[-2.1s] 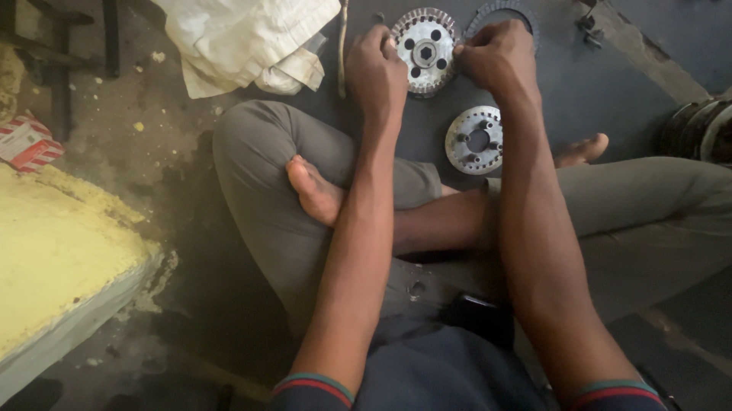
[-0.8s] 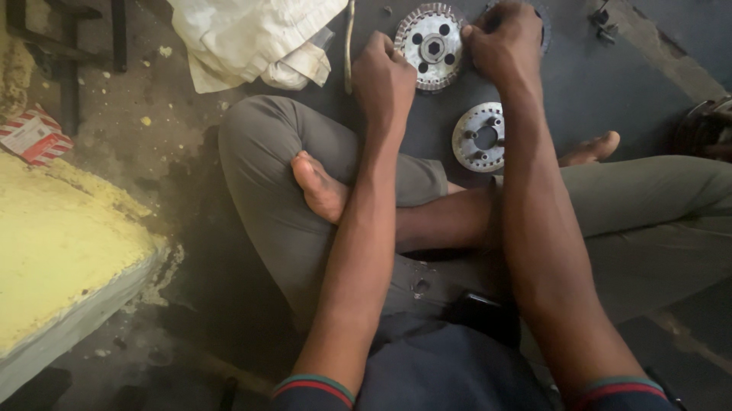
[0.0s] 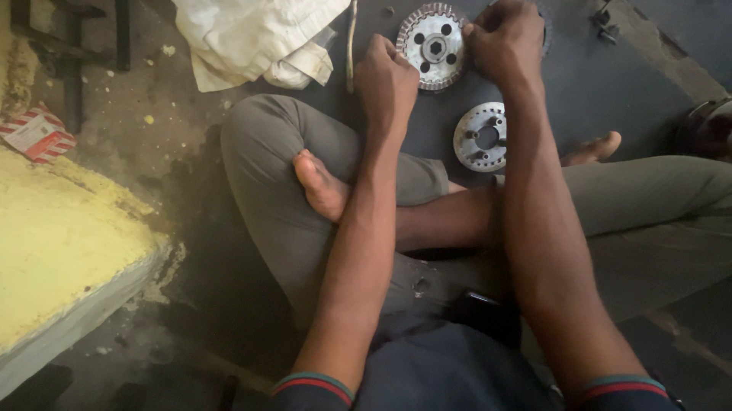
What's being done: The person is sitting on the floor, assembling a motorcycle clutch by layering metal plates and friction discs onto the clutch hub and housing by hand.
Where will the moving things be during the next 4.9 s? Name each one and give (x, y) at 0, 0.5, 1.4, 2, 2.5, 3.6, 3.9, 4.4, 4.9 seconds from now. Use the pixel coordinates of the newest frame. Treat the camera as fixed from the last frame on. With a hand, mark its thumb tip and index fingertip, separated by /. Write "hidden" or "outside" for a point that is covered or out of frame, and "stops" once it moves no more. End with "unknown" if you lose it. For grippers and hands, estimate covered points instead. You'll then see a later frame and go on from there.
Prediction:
brown segmented friction disc: (433, 47) (433, 48) (432, 49) (440, 22) (435, 44) stops
left hand: (399, 55)/(395, 54) (399, 55)/(394, 56) (402, 58)/(396, 57) (403, 26)/(398, 17) (404, 48)/(397, 34) (406, 56)/(400, 46) (404, 58)/(399, 48) (404, 57)/(399, 48) (401, 63)/(397, 45)
right hand: (469, 27)/(479, 28) (467, 26)/(477, 28) (473, 23)/(482, 21) outside (478, 26)/(479, 15) (478, 23)/(475, 11) stops

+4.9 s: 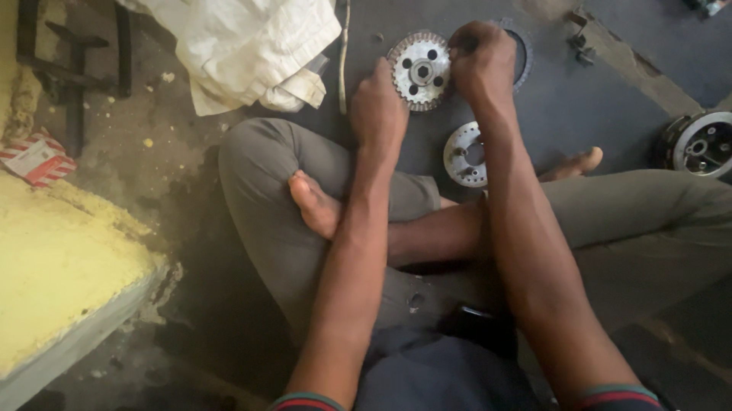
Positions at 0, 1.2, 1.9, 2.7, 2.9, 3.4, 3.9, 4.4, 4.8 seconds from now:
dark steel clutch ring: (495, 58) (504, 47) (425, 54) (418, 67) (418, 69) (421, 75) (421, 75) (421, 75) hidden
silver pressure plate with posts: (475, 154) (475, 154) (475, 154) (475, 154) (475, 154) (475, 154) (472, 165) (474, 137) (438, 80)
left hand: (389, 86)/(385, 71) (388, 77)/(378, 74) (391, 65)/(383, 56) (385, 75)/(379, 65) (387, 75)/(377, 61) (394, 71)/(376, 60) (393, 69)/(374, 59) (390, 58)/(382, 52) (409, 60)/(421, 59)
right hand: (459, 48)/(454, 41) (540, 36)/(549, 20) (459, 46)/(463, 27) (457, 57)/(463, 45) (458, 58)/(465, 47) (502, 94)/(513, 94) (479, 146)/(485, 144) (478, 118)/(486, 106) (454, 80)/(486, 66)

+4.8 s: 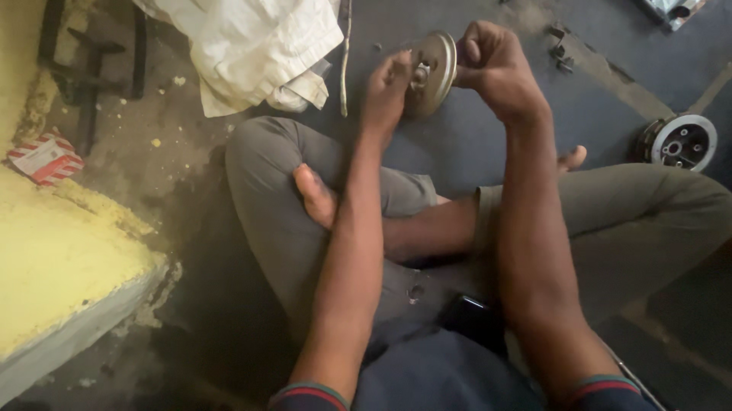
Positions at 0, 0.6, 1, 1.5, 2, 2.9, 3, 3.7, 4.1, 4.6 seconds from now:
silver toothed clutch hub: (419, 82) (419, 82) (419, 82) (419, 82) (419, 82) (417, 73) (417, 75) (423, 85) (427, 72) (429, 72)
silver pressure plate with posts: (432, 73) (418, 73) (417, 76) (418, 74) (415, 75) (417, 73) (417, 74) (422, 83) (424, 63) (427, 63)
left hand: (406, 58)/(416, 59) (400, 62)/(386, 49) (397, 65)/(386, 55) (400, 74)/(386, 70) (396, 78)/(383, 75) (401, 89)/(376, 77) (401, 90)/(377, 79) (405, 101)/(375, 85) (405, 92)/(388, 70) (411, 88)/(402, 62)
right hand: (447, 74)/(476, 59) (439, 52)/(440, 42) (439, 52)/(442, 43) (429, 46)/(431, 33) (430, 46)/(439, 37) (433, 78)/(450, 50) (433, 78)/(450, 53) (439, 80)/(452, 53) (445, 82)/(446, 43) (445, 80)/(447, 57)

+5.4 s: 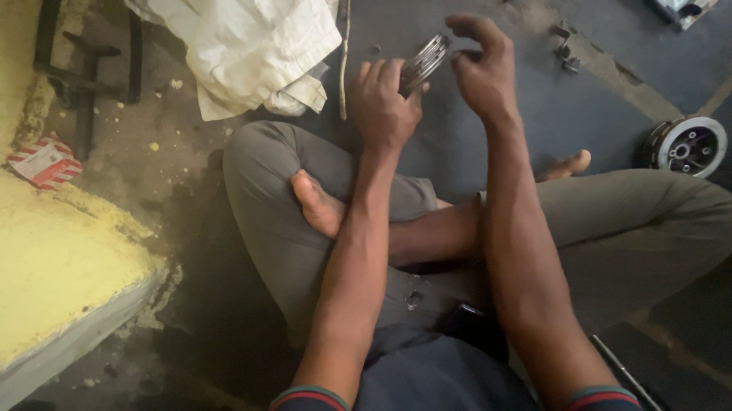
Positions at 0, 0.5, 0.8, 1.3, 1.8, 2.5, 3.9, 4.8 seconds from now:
silver toothed clutch hub: (421, 66) (413, 60) (419, 61) (426, 61) (422, 62) (422, 62) (424, 66) (439, 64)
left hand: (424, 81)/(405, 68) (416, 67)/(400, 58) (419, 70)/(404, 55) (420, 78)/(410, 57) (424, 78)/(408, 59) (423, 80)/(409, 58) (426, 82)/(411, 60) (430, 87)/(429, 59)
right hand: (458, 54)/(449, 19) (436, 42)/(442, 26) (441, 42)/(448, 33) (450, 41)/(453, 35) (459, 44)/(445, 36) (440, 43)/(443, 33) (442, 43)/(447, 35) (488, 17)/(440, 36)

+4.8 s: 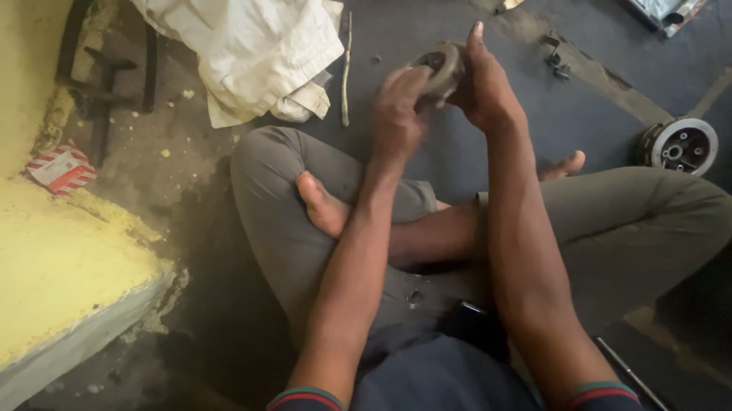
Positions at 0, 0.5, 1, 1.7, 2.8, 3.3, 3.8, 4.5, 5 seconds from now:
silver toothed clutch hub: (436, 75) (434, 72) (424, 83) (429, 94) (433, 103) stops
old toothbrush: (345, 69) (345, 69) (345, 69) (343, 59) (428, 85) (431, 67) (427, 84) (410, 80) (397, 87)
left hand: (427, 96)/(425, 69) (424, 102)/(431, 64) (407, 83)/(399, 91) (364, 100)/(341, 73) (418, 82)/(397, 91) (423, 64)/(403, 80) (422, 84)/(401, 99) (405, 78)/(382, 97) (395, 84)/(375, 101)
right hand: (479, 30)/(436, 49) (454, 55)/(453, 32) (442, 70)/(441, 44) (466, 72)/(460, 56) (525, 80)/(516, 59) (505, 84)/(493, 73) (488, 102)/(476, 84) (486, 103)/(487, 95) (487, 103)/(486, 97)

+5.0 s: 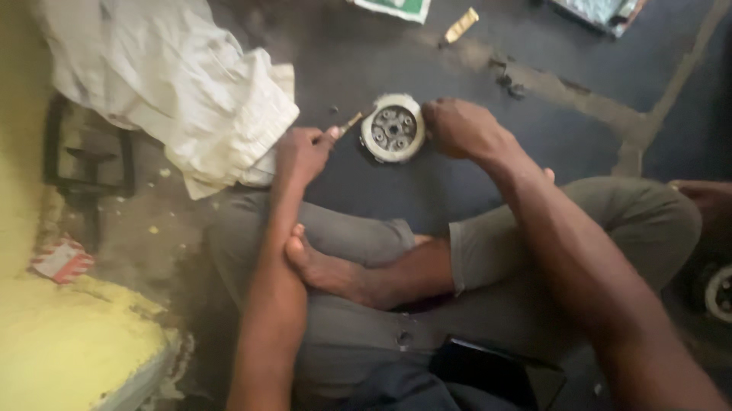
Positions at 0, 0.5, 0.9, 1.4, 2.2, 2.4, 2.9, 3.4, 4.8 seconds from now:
silver toothed clutch hub: (393, 129) (393, 129) (393, 129) (385, 137) (389, 132) (391, 131) (395, 125) (469, 107) (487, 124)
left hand: (339, 128)/(327, 144) (340, 130)/(332, 150) (332, 128)/(323, 147) (330, 116)/(321, 134) (334, 127)/(319, 146) (332, 125)/(319, 146) (333, 126)/(321, 130) (336, 133)/(324, 134) (345, 139)/(331, 137)
right hand: (430, 127)/(430, 120) (417, 125)/(418, 115) (412, 126)/(415, 107) (389, 178)/(369, 99) (391, 176)/(396, 87) (394, 171)/(396, 87) (400, 162)/(406, 78) (452, 143)/(503, 77) (673, 274)/(716, 276)

